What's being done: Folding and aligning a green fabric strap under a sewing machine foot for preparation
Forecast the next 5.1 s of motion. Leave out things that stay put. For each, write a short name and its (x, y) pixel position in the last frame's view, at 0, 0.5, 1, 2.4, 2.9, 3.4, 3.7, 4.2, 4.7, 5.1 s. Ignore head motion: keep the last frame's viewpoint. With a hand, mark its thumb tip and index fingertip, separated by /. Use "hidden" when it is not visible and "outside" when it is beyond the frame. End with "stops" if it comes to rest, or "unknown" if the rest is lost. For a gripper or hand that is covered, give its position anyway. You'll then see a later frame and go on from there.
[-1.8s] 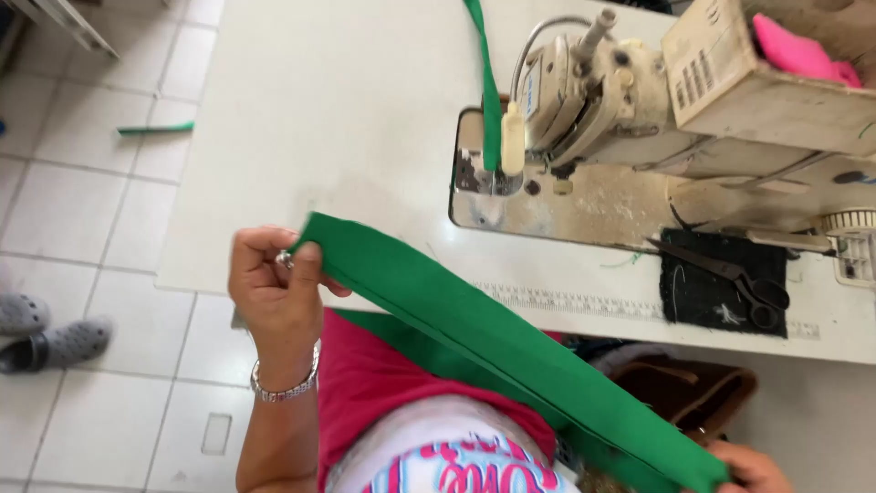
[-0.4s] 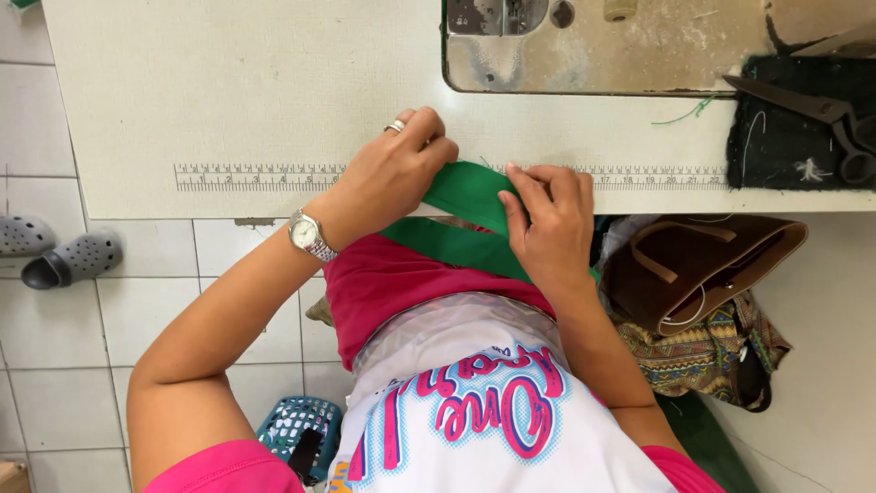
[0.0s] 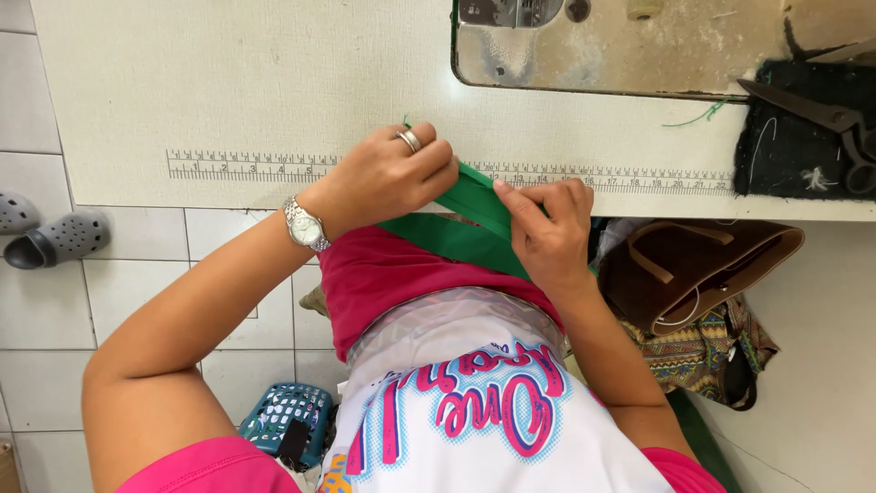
green fabric strap: (476, 199) (462, 194) (467, 180) (457, 175) (453, 170) (491, 194) (505, 171) stops
left hand: (448, 158)/(437, 174) (443, 204)/(440, 166) (431, 157)/(417, 159) (424, 138)/(417, 132) (399, 109)/(407, 112) (500, 129)/(495, 76) (514, 112)/(524, 51) (520, 89)/(537, 62) (532, 78)/(546, 55) (516, 91)/(534, 69)
right hand: (515, 193)/(498, 185) (473, 221)/(489, 191) (497, 200)/(498, 200) (487, 182)/(491, 179) (486, 182)/(490, 184) (496, 167)/(506, 162) (510, 122)/(515, 125) (575, 62)/(551, 35) (536, 38)/(545, 27) (553, 62)/(531, 38)

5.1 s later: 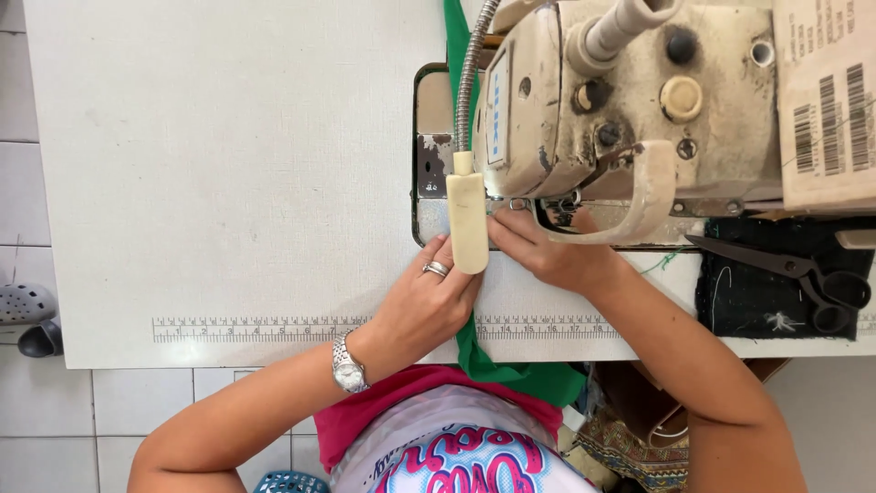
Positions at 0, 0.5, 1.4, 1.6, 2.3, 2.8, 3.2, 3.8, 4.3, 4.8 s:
green fabric strap: (471, 345) (490, 322) (494, 323) (497, 322) (506, 336) (520, 343) (476, 329) (469, 313) (484, 361) (472, 405)
left hand: (471, 276)/(487, 257) (479, 239)/(487, 212) (480, 247)/(488, 207) (478, 243)/(488, 204) (476, 238)/(484, 204) (420, 425)/(413, 423) (342, 325)/(345, 319) (307, 414)/(315, 416) (455, 401)/(444, 401) (391, 487)/(466, 450)
right hand: (508, 241)/(488, 218) (507, 221)/(485, 197) (510, 192)/(496, 166) (507, 189)/(493, 160) (536, 261)/(535, 241) (534, 399)/(540, 382) (459, 418)/(448, 389) (444, 425)/(448, 389) (462, 480)/(452, 458) (455, 486)/(429, 445)

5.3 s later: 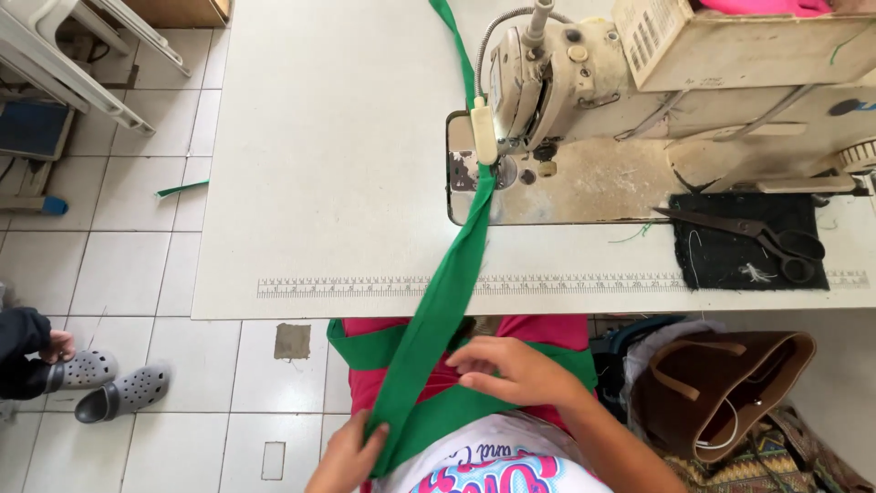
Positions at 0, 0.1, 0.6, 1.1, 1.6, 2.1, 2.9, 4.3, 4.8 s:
green fabric strap: (445, 301) (459, 303) (474, 275) (477, 266) (489, 293) (487, 302) (496, 253) stops
left hand: (386, 426)/(377, 416) (410, 424)/(384, 378) (464, 289)/(445, 269) (467, 282)/(447, 298) (498, 317)/(483, 306) (481, 314)/(477, 307) (496, 313)/(498, 297) (495, 217)/(503, 200) (502, 197)/(504, 184)
right hand: (462, 379)/(449, 364) (489, 366)/(476, 355) (552, 323)/(540, 311) (544, 267)/(539, 267) (503, 290)/(503, 279) (496, 296)/(486, 291) (503, 293)/(498, 296) (519, 256)/(496, 251) (527, 231)/(499, 226)

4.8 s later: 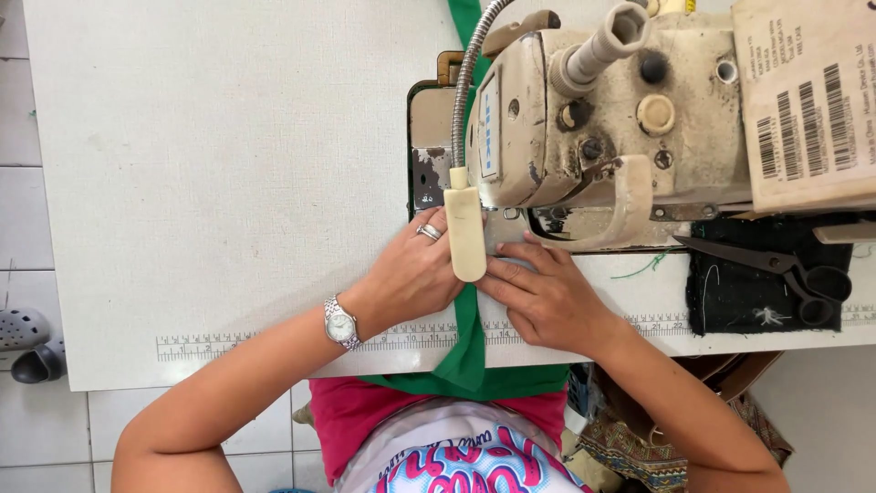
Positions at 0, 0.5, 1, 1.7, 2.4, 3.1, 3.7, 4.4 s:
green fabric strap: (468, 322) (472, 325) (471, 338) (453, 378) (458, 399) (464, 364) (469, 298) (468, 298)
left hand: (480, 259)/(484, 233) (476, 254)/(484, 216) (487, 283)/(448, 277) (468, 460)/(465, 409) (481, 450)/(467, 408) (453, 377)/(452, 366) (471, 373)/(478, 352) (472, 393)/(487, 354)
right hand: (509, 291)/(473, 281) (512, 255)/(473, 235) (503, 251)/(473, 229) (551, 295)/(541, 288) (478, 417)/(455, 404) (470, 389)/(465, 383) (473, 382)/(467, 381) (495, 359)/(473, 338)

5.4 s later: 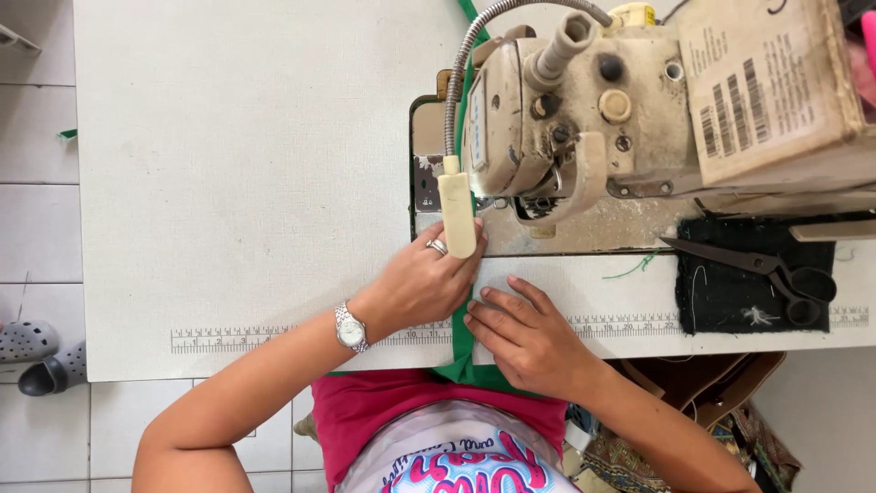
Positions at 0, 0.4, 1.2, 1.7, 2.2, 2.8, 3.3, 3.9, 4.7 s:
green fabric strap: (463, 326) (460, 340) (459, 316) (459, 318) (464, 315) (462, 316) (459, 348) (470, 303) (469, 286)
left hand: (475, 275)/(492, 240) (471, 269)/(501, 243) (460, 256)/(470, 239) (465, 239)/(470, 219) (450, 212)/(464, 187) (472, 340)/(461, 309) (470, 372)/(453, 342) (469, 376)/(474, 357) (473, 385)/(475, 354)
right hand: (489, 336)/(464, 320) (485, 327)/(461, 315) (486, 295)/(463, 281) (496, 261)/(472, 249) (500, 235)/(458, 205) (504, 252)/(492, 228) (477, 367)/(470, 364) (476, 367)/(472, 355) (476, 357)/(475, 349)

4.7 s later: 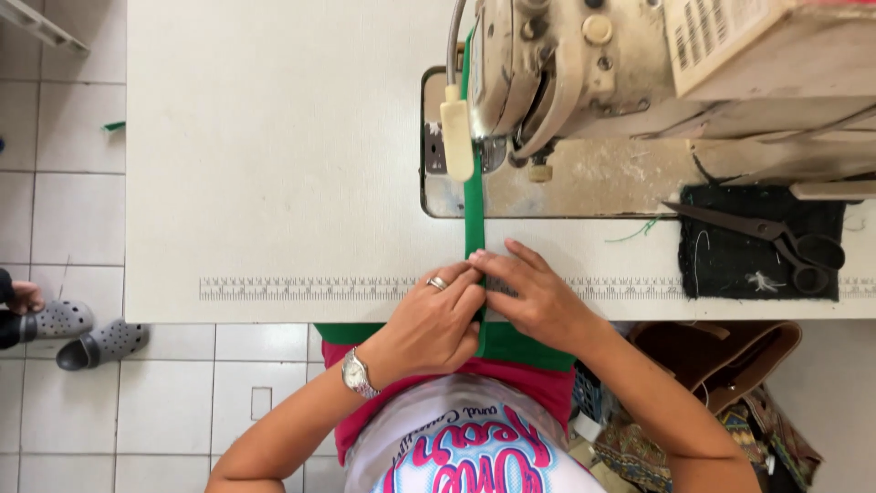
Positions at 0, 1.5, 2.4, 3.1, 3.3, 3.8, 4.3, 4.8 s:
green fabric strap: (475, 233) (458, 270) (476, 273) (451, 320) (455, 316) (469, 269) (469, 267) (468, 259)
left hand: (477, 324)/(480, 297) (475, 202)/(471, 183) (472, 253)/(457, 238) (475, 368)/(463, 348) (475, 367)/(460, 338) (467, 344)/(467, 337) (464, 343)/(480, 319) (468, 347)/(477, 316)
right hand: (481, 297)/(480, 293) (476, 238)/(470, 238) (480, 207)/(471, 204) (467, 317)/(464, 316) (474, 330)/(460, 321) (471, 317)/(473, 315) (471, 316)/(476, 316) (474, 309)/(473, 311)

